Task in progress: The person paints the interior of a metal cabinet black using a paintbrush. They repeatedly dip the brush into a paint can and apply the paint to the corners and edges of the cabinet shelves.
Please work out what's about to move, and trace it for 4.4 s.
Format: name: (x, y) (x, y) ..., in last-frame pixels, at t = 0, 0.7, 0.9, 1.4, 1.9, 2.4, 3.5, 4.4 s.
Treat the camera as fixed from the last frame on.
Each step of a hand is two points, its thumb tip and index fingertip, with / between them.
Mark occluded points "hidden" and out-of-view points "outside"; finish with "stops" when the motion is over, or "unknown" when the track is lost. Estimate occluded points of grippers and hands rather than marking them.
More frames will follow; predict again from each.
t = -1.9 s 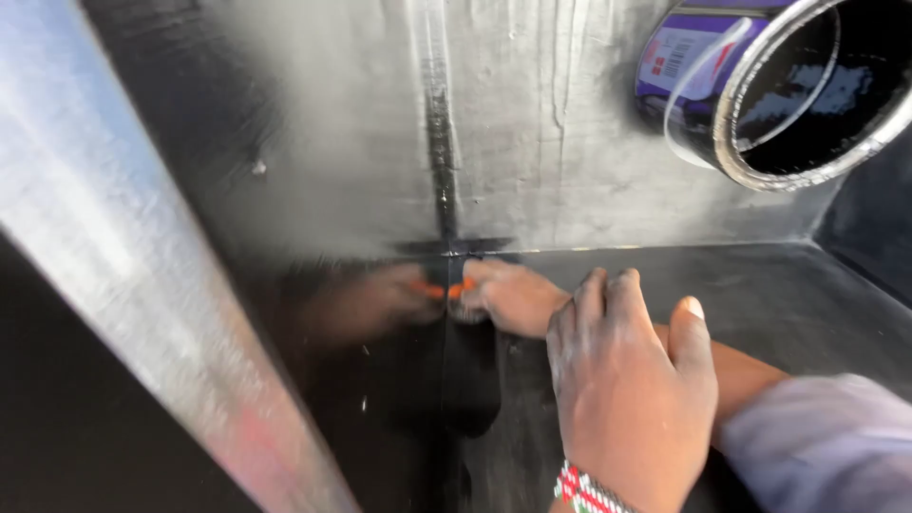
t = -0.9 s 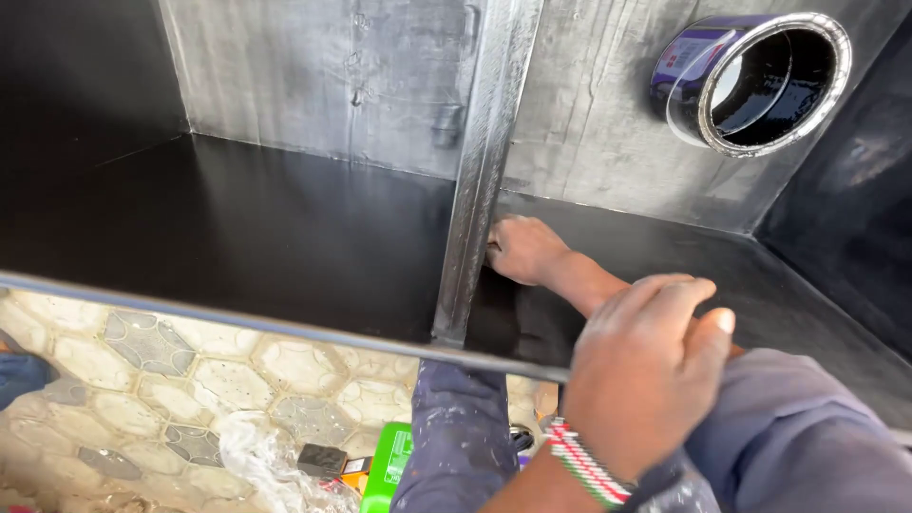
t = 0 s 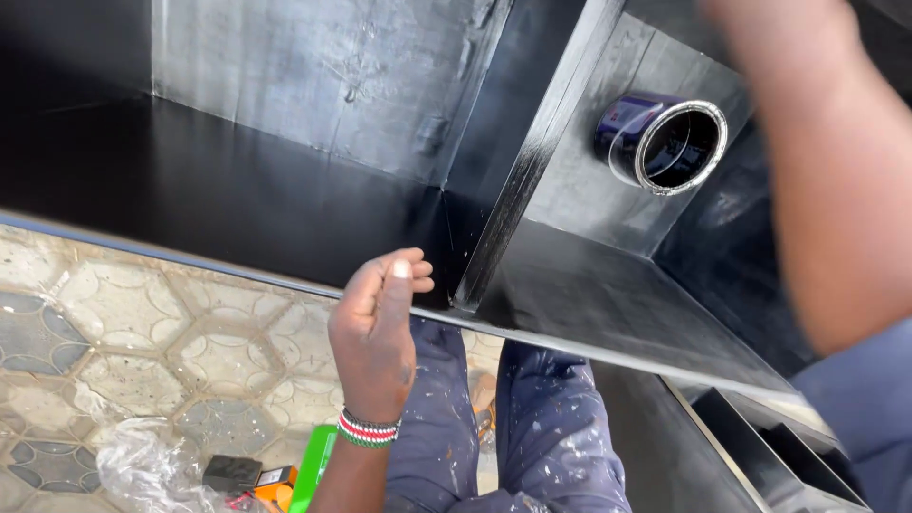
orange cloth paint pad: (555, 209) outside outside outside (533, 269) (489, 294) hidden (806, 372)
left hand: (397, 265)/(421, 257) (472, 209)/(490, 203) (504, 162)/(523, 157) (437, 164)/(460, 166) (420, 180)/(441, 186) (399, 213)/(418, 206) (513, 297)/(521, 284) (776, 355)/(768, 347)
right hand: (697, 13)/(713, 16) outside outside outside (532, 268)/(537, 280) (492, 301)/(500, 295) (511, 324)/(509, 323) (816, 377)/(826, 378)

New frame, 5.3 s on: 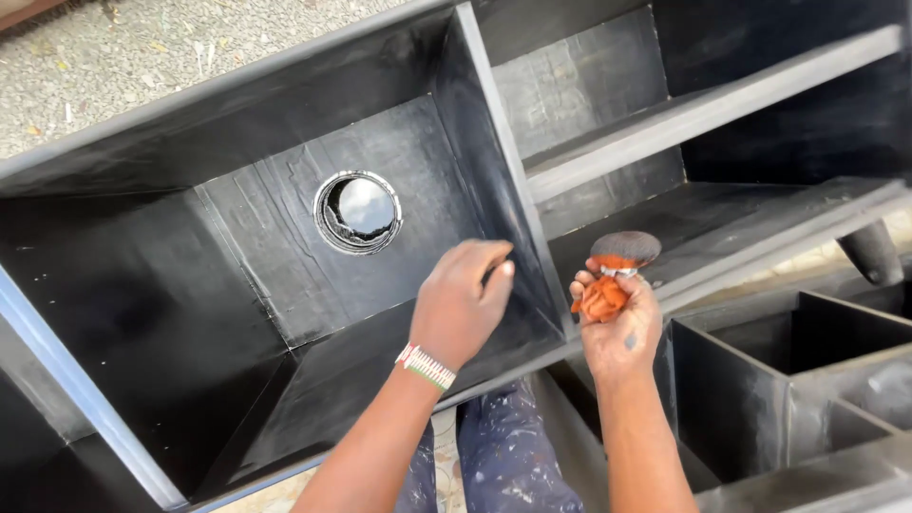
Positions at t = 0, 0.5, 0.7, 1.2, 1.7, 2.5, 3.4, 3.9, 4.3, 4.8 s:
orange cloth paint pad: (614, 271) (637, 166) (648, 166) (644, 171) (660, 170) (675, 231) (475, 311) (374, 281) (340, 204) (345, 201)
large black shelved cabinet: (370, 292) (367, 276) (351, 266) (341, 268) (320, 253) (329, 288) stops
left hand: (509, 264)/(508, 246) (567, 190)/(550, 166) (568, 186)/(553, 158) (560, 180)/(549, 155) (558, 177)/(548, 156) (566, 180)/(562, 148) (324, 376)/(345, 360) (334, 315)/(333, 326) (330, 298)/(315, 286) (362, 284)/(321, 271)
right hand: (618, 277)/(617, 274) (623, 166)/(630, 155) (637, 167)/(640, 152) (637, 169)/(633, 149) (656, 174)/(645, 153) (655, 239)/(663, 217) (478, 326)/(492, 302) (378, 280)/(375, 279) (347, 206)/(355, 207) (347, 205)/(355, 204)

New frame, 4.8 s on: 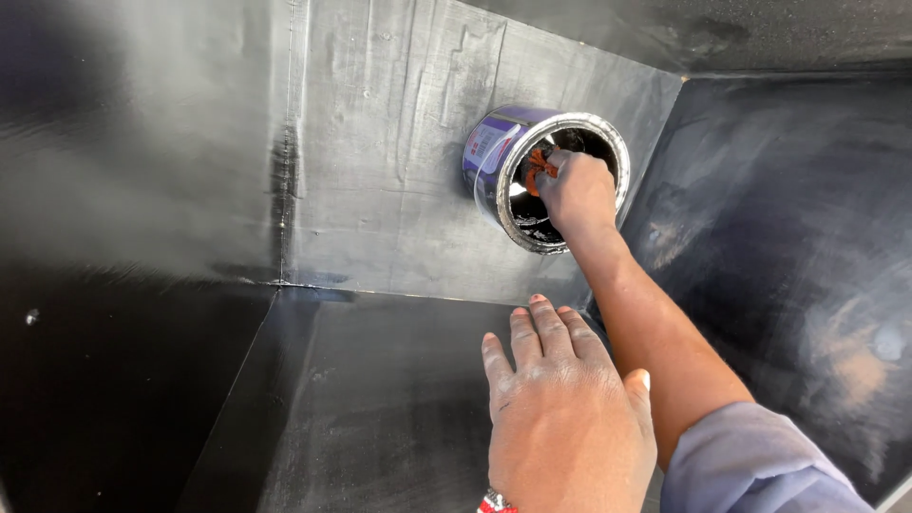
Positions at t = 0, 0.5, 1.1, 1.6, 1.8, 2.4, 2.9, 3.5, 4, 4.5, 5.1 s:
orange cloth paint pad: (539, 170) (548, 210) (650, 329) (625, 333) (618, 334) (604, 337) (594, 322) (664, 412) outside hidden hidden
left hand: (639, 385)/(561, 310) (653, 397)/(576, 320) (627, 384)/(576, 326) (528, 348)/(503, 348) (502, 345)/(473, 335) (505, 316)/(483, 295) (510, 313)/(490, 298) (599, 318)/(585, 321) (670, 411)/(644, 390) (591, 332)/(571, 347) (692, 429)/(664, 403)
right hand: (540, 179)/(547, 182) (555, 200)/(546, 187) (651, 316)/(647, 322) (597, 341)/(597, 337) (574, 302)/(579, 301) (598, 326)/(601, 331) (589, 314)/(598, 306) (595, 334)/(603, 339) outside (601, 323)/(605, 329) (723, 452)/(729, 463)

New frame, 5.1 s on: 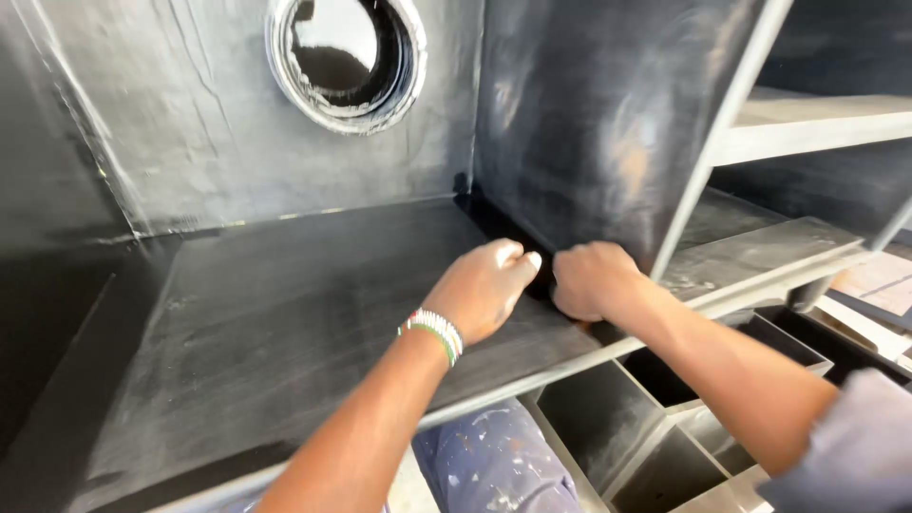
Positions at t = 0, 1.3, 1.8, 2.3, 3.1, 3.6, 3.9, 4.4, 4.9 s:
orange cloth paint pad: hidden (491, 238) (346, 47) (342, 45) (374, 84) (503, 239) (524, 282) (497, 232) (451, 193)
left hand: (510, 263)/(500, 249) (448, 292)/(452, 307) (307, 191)/(291, 173) (320, 198)/(309, 184) (303, 181)/(291, 175) (346, 212)/(342, 215) (394, 208)/(390, 218) (395, 217)/(399, 238) (402, 216)/(396, 238)
right hand: (568, 280)/(579, 289) (503, 225)/(484, 209) (352, 61)/(349, 45) (347, 60)/(347, 39) (371, 63)/(369, 69) (505, 223)/(493, 233) (526, 276)/(518, 272) (490, 221)/(507, 225) (456, 194)/(453, 198)

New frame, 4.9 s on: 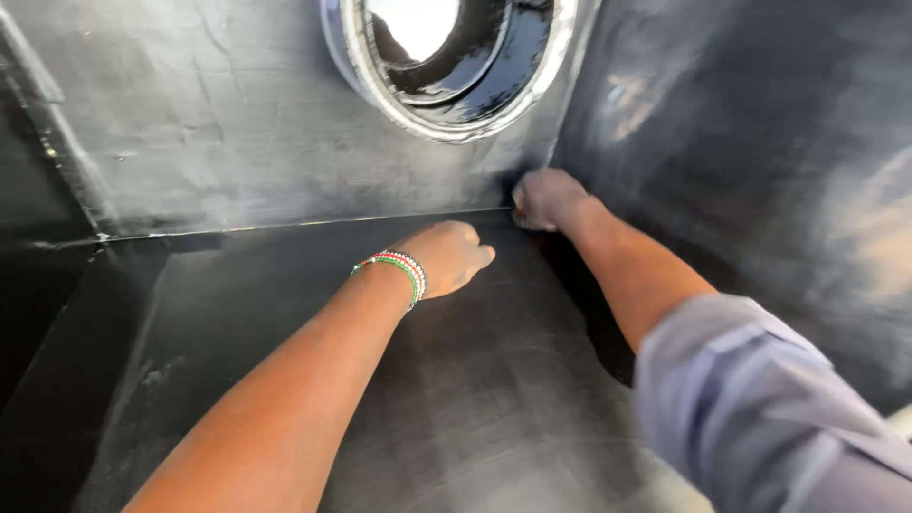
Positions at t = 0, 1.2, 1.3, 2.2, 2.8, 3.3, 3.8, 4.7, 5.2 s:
orange cloth paint pad: (520, 211) outside (649, 413) (826, 465) outside (468, 22) (457, 58) (566, 294) (696, 489)
left hand: (479, 257)/(464, 282) (555, 279)/(518, 279) (526, 248)/(493, 250) (640, 434)/(541, 299) (478, 284)/(396, 203) (477, 316)/(400, 235) (500, 318)/(423, 245) (521, 385)/(473, 310) (417, 338)/(417, 336)
right hand: (528, 214)/(521, 217) outside (687, 425)/(668, 434) (844, 476)/(855, 414) outside outside (468, 34)/(475, 29) (579, 298)/(570, 304) (702, 496)/(719, 509)

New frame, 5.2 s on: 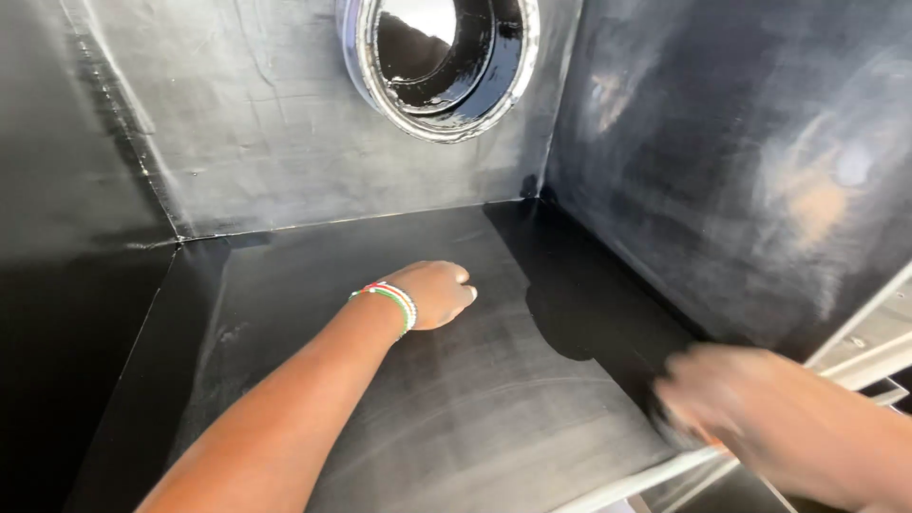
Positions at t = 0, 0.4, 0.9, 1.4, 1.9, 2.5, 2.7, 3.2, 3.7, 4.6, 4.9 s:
orange cloth paint pad: (687, 425) (494, 208) (547, 307) (631, 460) (470, 226) (528, 183) (455, 38) (437, 24) (460, 67) (454, 123) (437, 25)
left hand: (442, 304)/(442, 307) (450, 294)/(440, 305) (444, 274)/(431, 290) (433, 287)/(418, 261) (449, 289)/(427, 263) (512, 426)/(494, 429) (447, 267)/(422, 228) (471, 275)/(434, 232) (459, 275)/(423, 235) (426, 260)/(391, 220) (401, 240)/(363, 200)
right hand: (692, 430)/(708, 439) (490, 213)/(504, 213) (552, 307)/(563, 317) (639, 480)/(664, 484) (459, 227)/(472, 223) (533, 209)/(562, 204) (464, 47)/(452, 37) (450, 31)/(451, 27) (460, 58)/(443, 34) (455, 109)/(457, 108) (454, 38)/(461, 39)

